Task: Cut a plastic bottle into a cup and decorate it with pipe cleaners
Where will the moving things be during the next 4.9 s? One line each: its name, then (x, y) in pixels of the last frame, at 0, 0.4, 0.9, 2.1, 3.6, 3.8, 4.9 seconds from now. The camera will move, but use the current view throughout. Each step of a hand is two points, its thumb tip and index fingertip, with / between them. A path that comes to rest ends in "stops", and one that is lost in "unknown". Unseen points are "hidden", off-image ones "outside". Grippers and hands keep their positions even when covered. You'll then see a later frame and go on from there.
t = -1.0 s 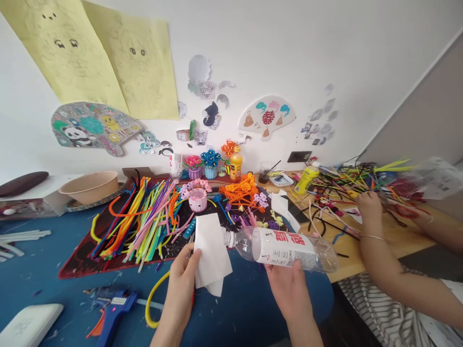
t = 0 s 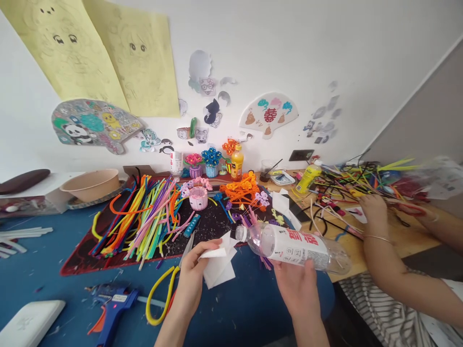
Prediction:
clear plastic bottle with white label: (293, 248) (283, 247) (274, 239) (261, 248) (288, 224) (285, 221) (291, 206)
white paper tissue: (219, 260) (212, 246) (225, 251) (228, 239) (231, 260) (232, 263) (233, 250)
left hand: (214, 254)/(218, 246) (217, 246)/(215, 239) (227, 245)/(226, 241) (229, 245)/(233, 244) (226, 244)/(222, 237) (226, 244)/(224, 236) (223, 236)/(225, 227)
right hand: (310, 253)/(304, 236) (299, 252)/(287, 239) (294, 244)/(264, 225) (279, 254)/(267, 231) (297, 228)/(289, 203) (291, 225)/(285, 199) (288, 219)/(282, 194)

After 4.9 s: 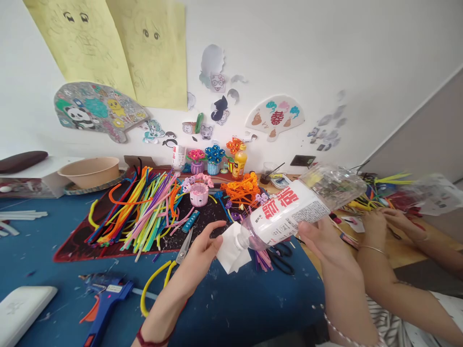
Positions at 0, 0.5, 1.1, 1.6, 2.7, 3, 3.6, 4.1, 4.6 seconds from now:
clear plastic bottle with white label: (297, 209) (302, 211) (302, 209) (297, 211) (302, 221) (313, 225) (324, 244) (296, 243) (281, 246)
white paper tissue: (234, 249) (234, 245) (233, 244) (230, 245) (229, 243) (228, 240) (226, 235) (213, 240) (202, 253)
left hand: (225, 234)/(226, 225) (226, 231)/(228, 221) (222, 230)/(226, 220) (221, 233)/(225, 222) (219, 232)/(224, 222) (217, 230)/(221, 220) (216, 226)/(218, 216) (200, 234)/(203, 220) (191, 245)/(193, 233)
right hand: (294, 222)/(287, 196) (298, 226)/(296, 190) (293, 223)/(299, 188) (284, 228)/(293, 194) (286, 237)/(290, 206) (298, 241)/(297, 212) (303, 266)/(297, 219) (282, 270)/(279, 225) (275, 264)/(272, 226)

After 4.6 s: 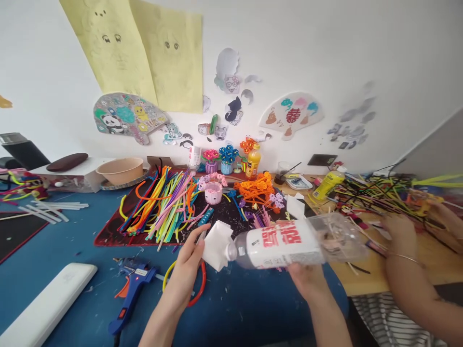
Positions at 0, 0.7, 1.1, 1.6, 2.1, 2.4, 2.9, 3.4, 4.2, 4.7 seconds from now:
clear plastic bottle with white label: (297, 243) (330, 237) (293, 219) (270, 215) (273, 214) (277, 204) (278, 223) (261, 234) (301, 230) hidden
white paper tissue: (217, 246) (252, 265) stops
left hand: (207, 236)/(208, 227) (233, 245)/(236, 235) (222, 232)/(226, 227) (213, 240)/(201, 215) (186, 273)/(186, 266) (188, 269)/(187, 269) (192, 269)/(188, 270) stops
right hand: (290, 260)/(287, 223) (357, 241)/(337, 224) (315, 212)/(295, 204) (292, 213)/(278, 198) (287, 217)/(282, 196) (294, 200)/(285, 182) (267, 235)/(273, 224) (253, 250)/(258, 236) (275, 245)/(284, 235) unknown

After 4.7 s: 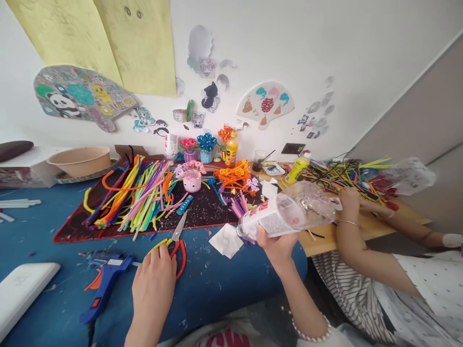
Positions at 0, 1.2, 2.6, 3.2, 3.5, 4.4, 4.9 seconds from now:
clear plastic bottle with white label: hidden (236, 210) (241, 190) (229, 204) (215, 203) (216, 191) (216, 192)
scissors with yellow and red handles: (174, 244) (174, 244) (171, 236) (206, 182) (199, 179) (185, 198) (180, 205)
left hand: (171, 255)/(167, 255) (169, 255)/(166, 252) (176, 252)/(169, 250) (208, 210)/(205, 201) (213, 200)/(202, 194) unknown

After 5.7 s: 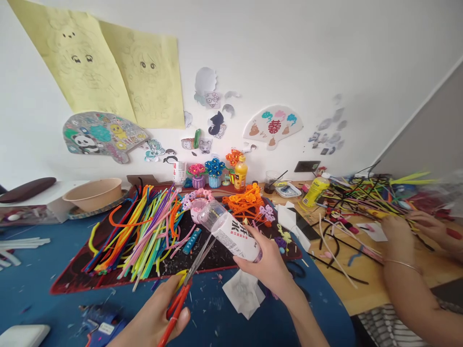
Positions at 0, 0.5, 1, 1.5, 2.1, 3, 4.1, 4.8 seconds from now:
clear plastic bottle with white label: (231, 231) (235, 233) (236, 236) (237, 237) (237, 237) (242, 234) stops
left hand: (187, 307)/(190, 276) (195, 294)/(190, 293) (197, 293)/(184, 311) (201, 296)/(179, 318) (200, 300)/(175, 316) (188, 302)/(188, 268) (197, 296)/(202, 273) (205, 293)/(203, 289)
right hand: (238, 257)/(240, 227) (240, 259)/(243, 230) (241, 262)/(244, 233) (243, 264)/(244, 235) (244, 266)/(245, 235) (244, 259)/(244, 234) (244, 255)/(250, 227) (246, 259)/(250, 228)

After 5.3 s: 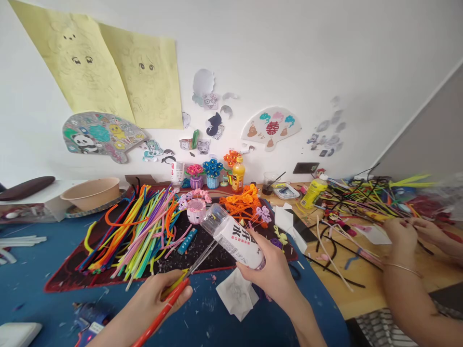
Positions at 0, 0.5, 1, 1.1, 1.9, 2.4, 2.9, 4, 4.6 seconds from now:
right hand: (241, 264)/(244, 231) (245, 259)/(247, 229) (245, 255)/(250, 226) (245, 255)/(250, 226) (246, 255)/(248, 227) (244, 253)/(249, 226) (246, 255)/(251, 228) (250, 261)/(251, 233) (251, 260)/(253, 232)

